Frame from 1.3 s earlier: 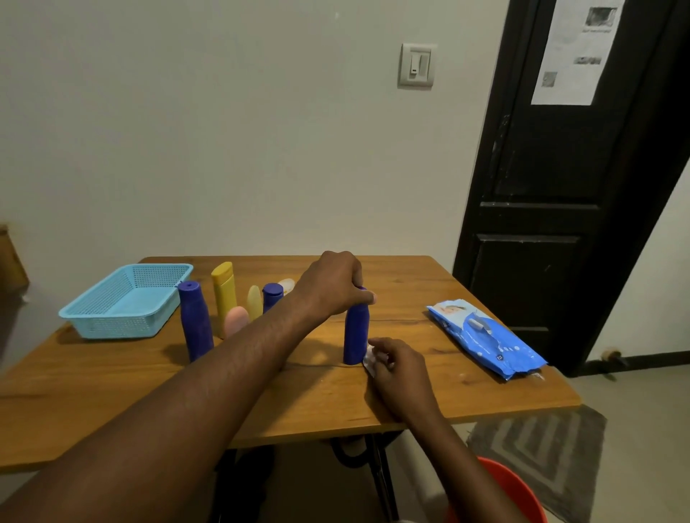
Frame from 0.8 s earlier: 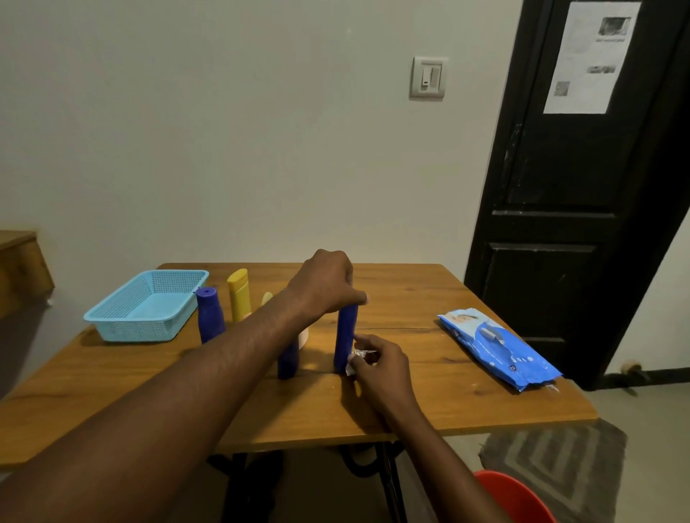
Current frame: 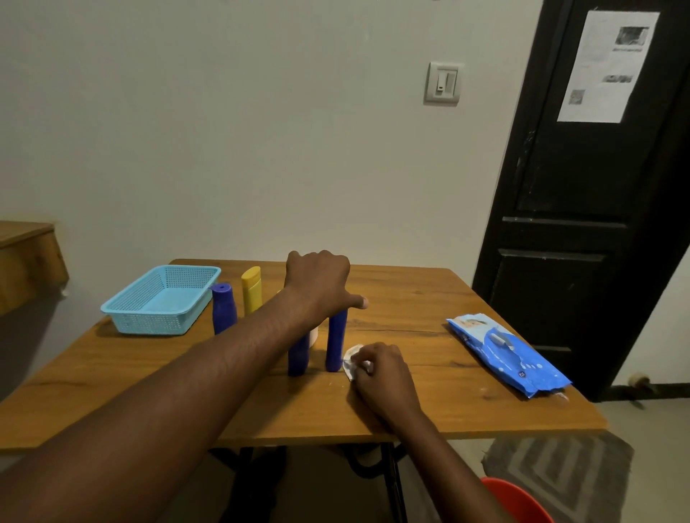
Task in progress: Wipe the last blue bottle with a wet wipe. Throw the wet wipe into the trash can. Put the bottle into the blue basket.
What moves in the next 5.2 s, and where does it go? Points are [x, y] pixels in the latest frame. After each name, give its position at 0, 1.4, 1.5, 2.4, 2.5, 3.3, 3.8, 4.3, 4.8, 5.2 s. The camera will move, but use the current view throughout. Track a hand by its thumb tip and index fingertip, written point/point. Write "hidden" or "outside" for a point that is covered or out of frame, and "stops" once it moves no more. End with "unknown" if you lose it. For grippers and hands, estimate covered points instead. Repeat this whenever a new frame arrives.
slim blue bottle: [335, 336] [337, 334] [337, 334] [337, 334] [337, 334] [337, 334] [337, 334] [337, 334] [336, 320] [259, 214]
white wet wipe: [351, 362] [472, 429] [492, 452] outside outside outside hidden hidden hidden hidden
left hand: [370, 296]/[337, 281] [502, 463]/[500, 452] [526, 489]/[522, 476] [528, 515]/[523, 487] [522, 512]/[520, 486] [536, 483]/[541, 453] [393, 352]/[390, 303] [318, 310]/[324, 278] [309, 290]/[313, 265] [251, 200]/[246, 183]
right hand: [354, 363]/[350, 354] [491, 459]/[495, 439] [517, 480]/[519, 462] [538, 521]/[529, 506] outside/[531, 509] [542, 465]/[531, 451] [397, 343]/[389, 320] [329, 306]/[332, 279] [326, 281]/[331, 272] [239, 164]/[251, 160]

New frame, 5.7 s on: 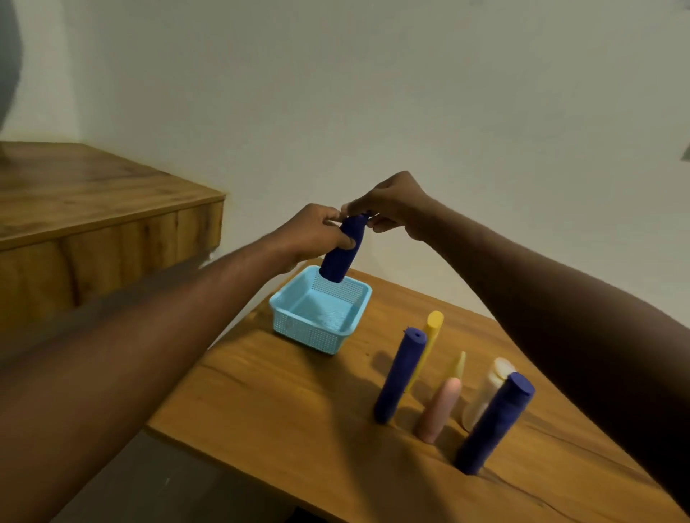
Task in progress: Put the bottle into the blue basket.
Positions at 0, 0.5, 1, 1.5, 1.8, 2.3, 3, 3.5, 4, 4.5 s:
slim blue bottle: [343, 248] [328, 275] [325, 275] [322, 272] [326, 264] stops
blue bottle with narrow neck: [399, 375] [399, 375] [399, 375] [399, 375] [399, 375] [397, 377] [367, 237] [350, 278] stops
left hand: [350, 245]/[350, 223] [320, 278]/[316, 256] [318, 284]/[317, 262] [322, 274]/[324, 256] [357, 301]/[356, 286] [406, 356]/[397, 322] [371, 240]/[353, 220] [348, 295]/[344, 264] [353, 301]/[347, 271] [435, 319]/[424, 272]
right hand: [346, 210]/[362, 213] [324, 249]/[340, 247] [320, 247]/[336, 247] [324, 234]/[341, 240] [383, 271]/[374, 276] [419, 345]/[397, 327] [370, 213]/[375, 217] [348, 251]/[355, 250] [351, 247]/[361, 241] [439, 279]/[436, 277]

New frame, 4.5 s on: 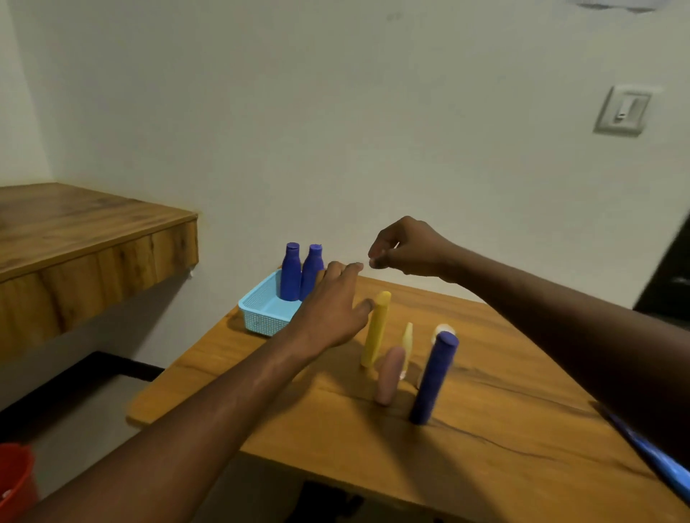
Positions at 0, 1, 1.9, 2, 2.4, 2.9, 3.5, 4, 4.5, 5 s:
blue bottle with wide cap: [433, 377] [446, 389] [340, 260] [333, 261] [320, 269] [318, 280] [293, 276] [286, 277] [289, 264] [283, 279]
left hand: [374, 295]/[363, 257] [451, 372]/[454, 353] [341, 268]/[323, 241] [332, 268]/[315, 243] [321, 278]/[307, 257] [316, 284]/[307, 267] [298, 280]/[284, 261] [289, 280]/[274, 261] [299, 278]/[288, 259] [364, 329]/[367, 321]
right hand: [375, 261]/[374, 260] [456, 354]/[444, 337] [339, 220]/[348, 219] [331, 222]/[340, 224] [314, 241]/[322, 239] [317, 251]/[322, 249] [293, 247]/[300, 247] [280, 247]/[288, 245] [293, 249]/[302, 239] [388, 321]/[370, 314]

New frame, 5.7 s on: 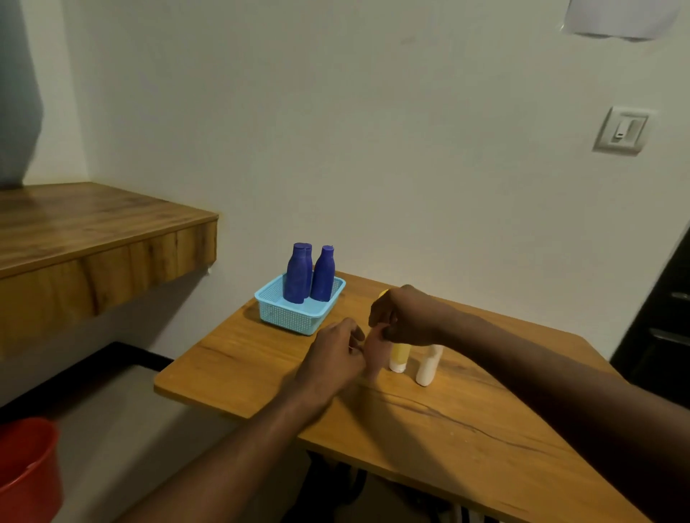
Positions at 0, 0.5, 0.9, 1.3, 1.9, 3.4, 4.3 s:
pink bottle: [376, 349] [355, 297] [319, 264] [293, 281] stops
pale yellow tube: [400, 356] [400, 356] [400, 356] [400, 356] [400, 356] [406, 349] [336, 269]
left hand: [360, 348]/[363, 332] [337, 306]/[336, 294] [306, 277]/[305, 269] [287, 275]/[284, 274] [283, 274]/[282, 280] [401, 344]/[396, 328] [321, 274]/[321, 267]
right hand: [380, 328]/[368, 319] [361, 270]/[352, 266] [327, 246]/[320, 238] [291, 262]/[292, 255] [286, 267]/[287, 261] [415, 325]/[401, 315] [349, 243]/[339, 237]

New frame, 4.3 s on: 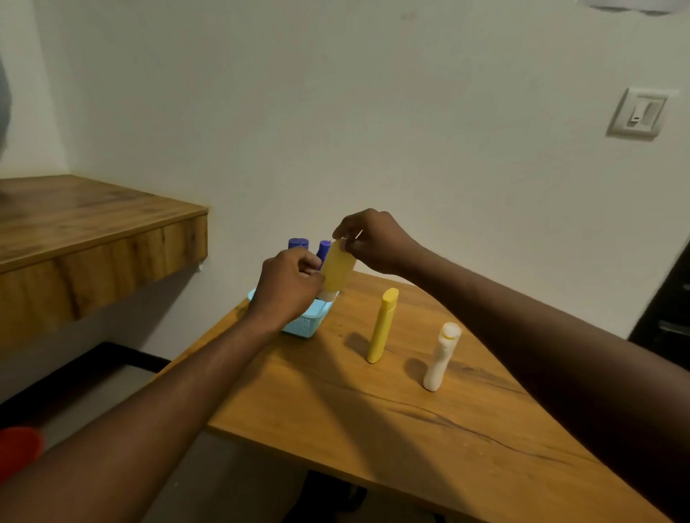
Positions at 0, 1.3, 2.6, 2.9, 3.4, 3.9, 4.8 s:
pale yellow tube: [336, 269] [275, 289] [272, 281] stops
tall yellow bottle: [383, 325] [383, 325] [385, 328] [374, 288] [323, 264] [316, 274] hidden
left hand: [319, 274]/[320, 266] [265, 277]/[268, 268] [377, 321]/[373, 301] [348, 293]/[350, 276] [314, 259]/[318, 253] [313, 268]/[312, 266] [325, 268]/[331, 259]
right hand: [349, 240]/[338, 233] [279, 268]/[275, 263] [392, 301]/[378, 290] [379, 254]/[369, 248] [321, 233]/[323, 231] [314, 244]/[316, 243] [337, 242]/[335, 236]

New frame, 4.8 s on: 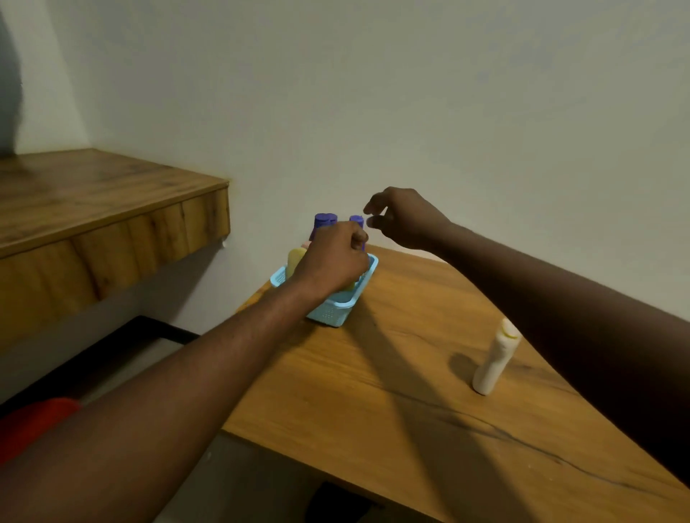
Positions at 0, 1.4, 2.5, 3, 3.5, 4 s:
white bottle: [496, 357] [424, 290] [334, 272] [336, 273] [342, 283] [342, 283]
left hand: [359, 250]/[365, 238] [402, 292]/[402, 269] [327, 277]/[327, 272] [328, 272]/[333, 264] [344, 253]/[349, 235] [328, 268]/[334, 246]
right hand: [372, 218]/[369, 210] [429, 259]/[423, 243] [332, 247]/[336, 241] [335, 250]/[338, 237] [373, 231]/[377, 223] [392, 255]/[384, 238]

